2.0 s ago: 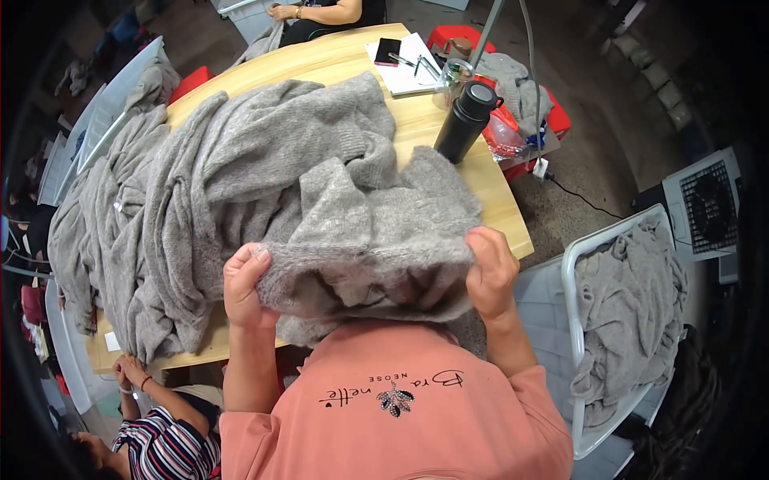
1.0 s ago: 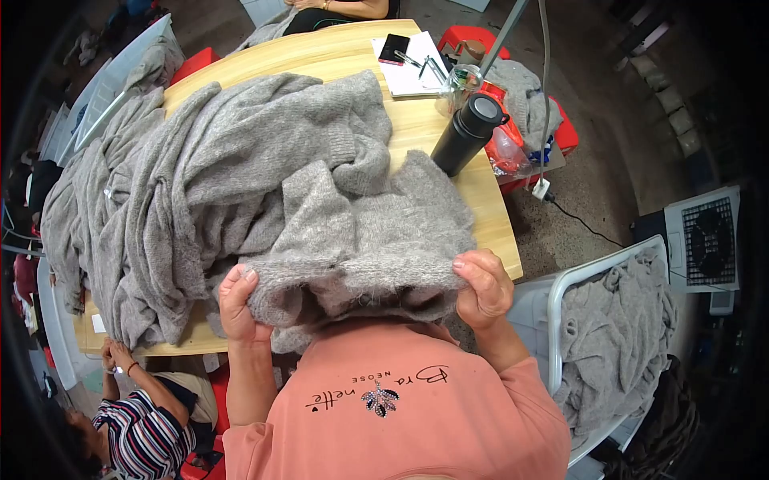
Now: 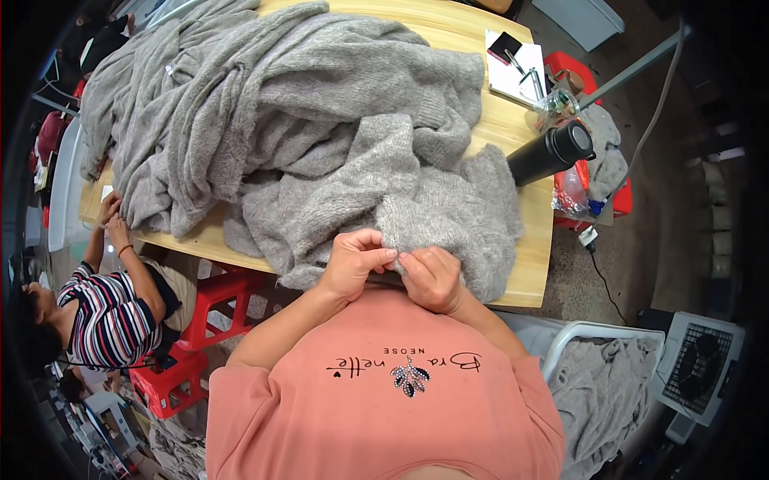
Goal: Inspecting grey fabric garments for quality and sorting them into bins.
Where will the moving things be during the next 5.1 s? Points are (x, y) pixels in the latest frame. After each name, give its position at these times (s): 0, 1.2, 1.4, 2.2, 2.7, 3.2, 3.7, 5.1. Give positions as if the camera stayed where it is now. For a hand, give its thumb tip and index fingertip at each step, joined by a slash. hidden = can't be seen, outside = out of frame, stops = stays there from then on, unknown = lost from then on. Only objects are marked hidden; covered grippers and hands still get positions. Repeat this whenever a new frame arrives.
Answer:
grey knit cardigan: (384, 222) (378, 215) (376, 210) (351, 207) (341, 208) (343, 209) (338, 213) (376, 199)
left hand: (393, 252)/(391, 248) (332, 211)/(333, 208) (334, 209)/(336, 206) (399, 249)/(402, 246) (397, 250)/(395, 253) (391, 254)/(394, 248) (394, 251)/(394, 246) (384, 244)/(385, 237)
right hand: (409, 264)/(406, 257) (411, 265)/(404, 255) (411, 259)/(405, 252) (405, 262)/(398, 262) (412, 252)/(403, 252) (412, 250)/(404, 245) (420, 254)/(407, 249) (420, 245)/(419, 225)

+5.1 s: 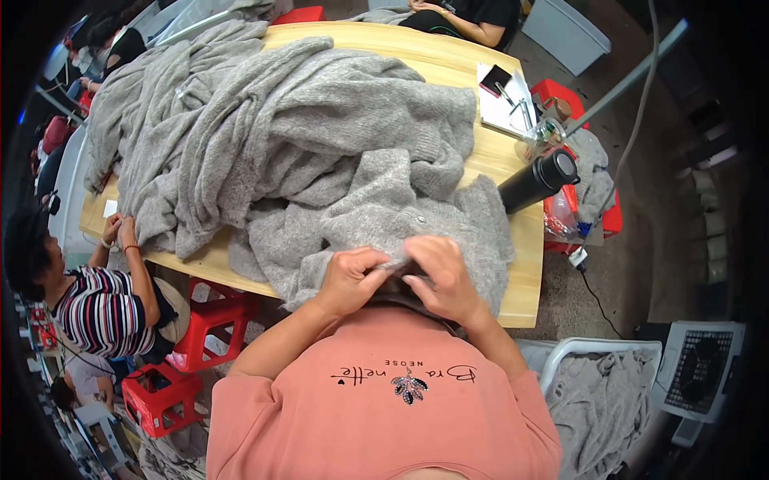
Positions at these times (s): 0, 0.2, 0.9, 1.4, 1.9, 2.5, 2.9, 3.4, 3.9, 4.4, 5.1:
grey knit cardigan: (379, 228) (382, 230) (414, 230) (420, 237) (406, 234) (407, 243) (407, 234) (404, 229) stops
left hand: (386, 269)/(386, 263) (394, 277)/(394, 273) (384, 280)/(380, 274) (374, 279)/(371, 278) (370, 255)/(375, 250) (355, 249)/(364, 236) (401, 273)/(404, 275) (395, 270)/(399, 264) (388, 272)/(396, 263) (384, 270)/(396, 267) (388, 272)/(394, 269)
right hand: (418, 270)/(418, 251) (406, 275)/(406, 270) (396, 280)/(398, 277) (382, 281)/(387, 278) (424, 292)/(442, 272) (472, 288)/(474, 270) (433, 297)/(430, 290) (414, 280)/(413, 274) (410, 273)/(407, 266) (412, 281)/(413, 278) (407, 274)/(407, 266)

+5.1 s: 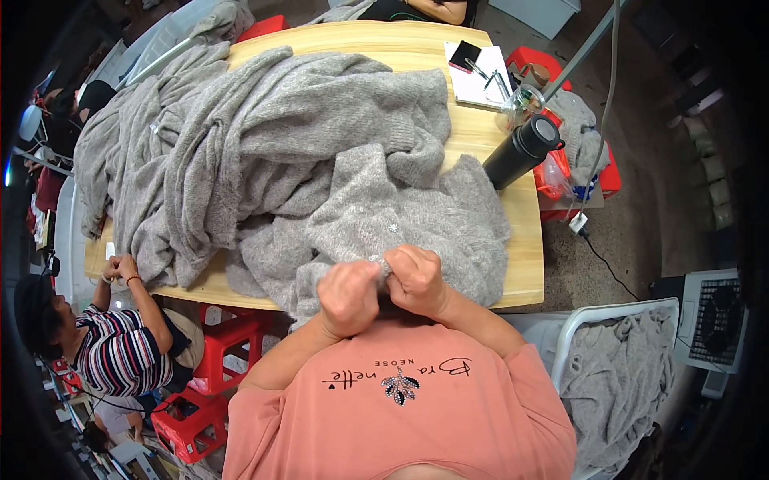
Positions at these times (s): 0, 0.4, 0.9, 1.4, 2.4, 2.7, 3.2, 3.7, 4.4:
grey knit cardigan: (379, 228) (377, 231) (382, 250) (397, 273) (595, 417) (591, 398) stops
grey knit cardigan: (471, 210) (471, 210) (471, 210) (471, 210) (471, 210) (471, 210) (424, 234) (385, 258) (416, 230)
left hand: (372, 272)/(376, 269) (388, 288)/(387, 273) (381, 265)/(386, 245) (383, 286)/(390, 278) (512, 381)/(518, 370) (458, 366)/(457, 352) (364, 340)/(360, 326) (356, 273)/(353, 246) (396, 302)/(394, 294)
right hand: (393, 271)/(390, 263) (402, 281)/(400, 270) (407, 326)/(400, 320) (406, 343)/(404, 330) (552, 411)/(564, 405) (501, 380)/(506, 369) (488, 291)/(503, 278) (513, 287)/(499, 257) (442, 259)/(447, 240)

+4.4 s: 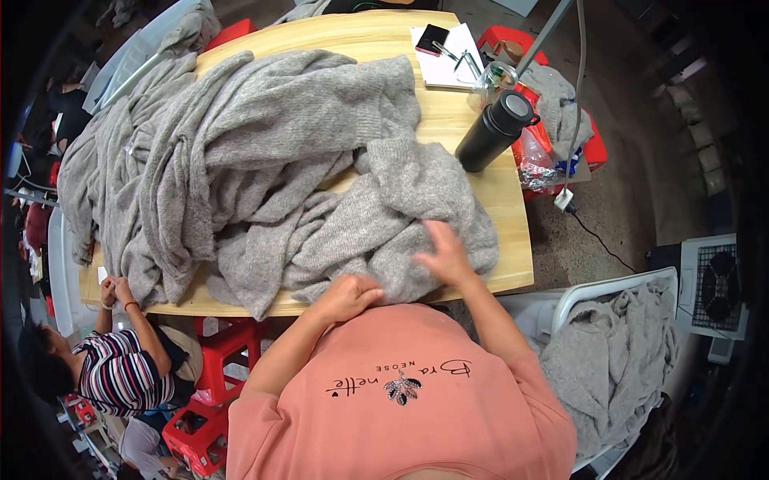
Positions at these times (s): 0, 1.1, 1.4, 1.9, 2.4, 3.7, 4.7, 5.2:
grey knit cardigan: (390, 222) (368, 235) (367, 232) (367, 234) (376, 227) (447, 229) (405, 225) (410, 225)
left hand: (378, 297)/(376, 289) (287, 209)/(276, 205) (291, 310)/(276, 285) (248, 266)/(245, 252) (351, 275)/(343, 273) (291, 179)/(292, 168) (339, 296)/(336, 288) (356, 294)/(354, 291)
right hand: (423, 249)/(426, 229) (515, 239)/(518, 235) (438, 273)/(443, 251) (434, 271)/(435, 253) (421, 199)/(422, 190) (507, 267)/(515, 257) (429, 255)/(428, 244) (367, 302)/(363, 272)

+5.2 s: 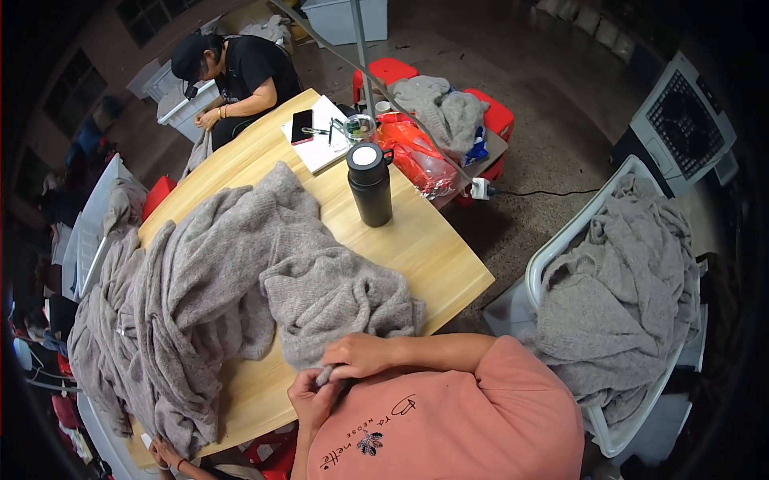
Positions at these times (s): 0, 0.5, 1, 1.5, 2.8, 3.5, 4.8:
grey knit cardigan: (339, 306) (339, 306) (330, 316) (333, 319) (311, 323) stops
left hand: (331, 378)/(327, 376) (322, 370)/(319, 372) (277, 359)/(279, 351) (266, 365)/(266, 355) (318, 365)/(320, 360) (315, 368)/(314, 360) (324, 363)/(321, 361)
right hand: (338, 381)/(322, 360) (327, 372)/(333, 367) (394, 327)/(395, 310) (384, 334)/(372, 320) (339, 368)/(325, 365) (334, 359)/(315, 353) (326, 353)/(327, 352)

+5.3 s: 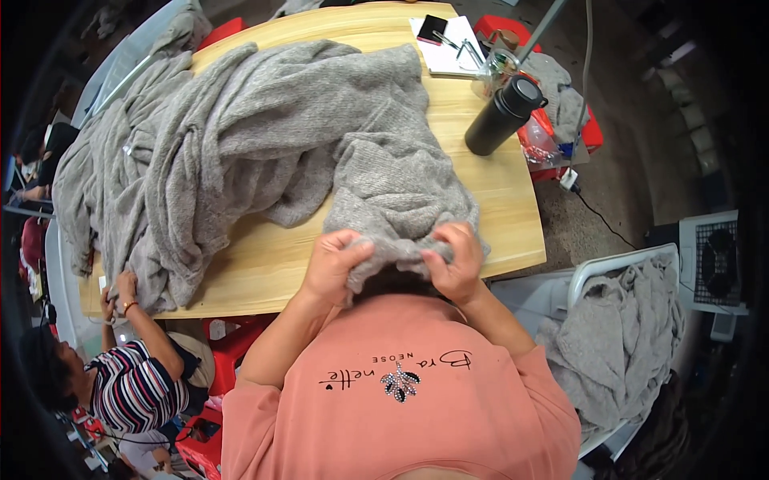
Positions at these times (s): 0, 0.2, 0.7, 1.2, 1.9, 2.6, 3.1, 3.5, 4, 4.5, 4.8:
grey knit cardigan: (399, 210) (404, 207) (407, 209) (392, 210) (376, 200) (374, 204) (373, 208) (372, 209) (379, 197) (371, 203) (376, 210)
left hand: (370, 247)/(371, 246) (364, 229)/(371, 230) (344, 226)/(351, 224) (406, 242)/(401, 242) (404, 242)/(408, 240) (393, 251)/(395, 241) (385, 242)/(389, 238) (388, 242)/(389, 239) (380, 238)/(381, 232) (400, 247)/(397, 244) (402, 245)/(400, 243)
right hand: (424, 248)/(438, 233) (422, 269)/(436, 249) (461, 257)/(467, 240) (421, 277)/(410, 270) (411, 247)/(409, 243) (406, 249)/(400, 245) (405, 237)/(408, 240) (404, 230)/(401, 233) (446, 215)/(441, 214) (411, 236)/(413, 236) (410, 242)/(412, 242)

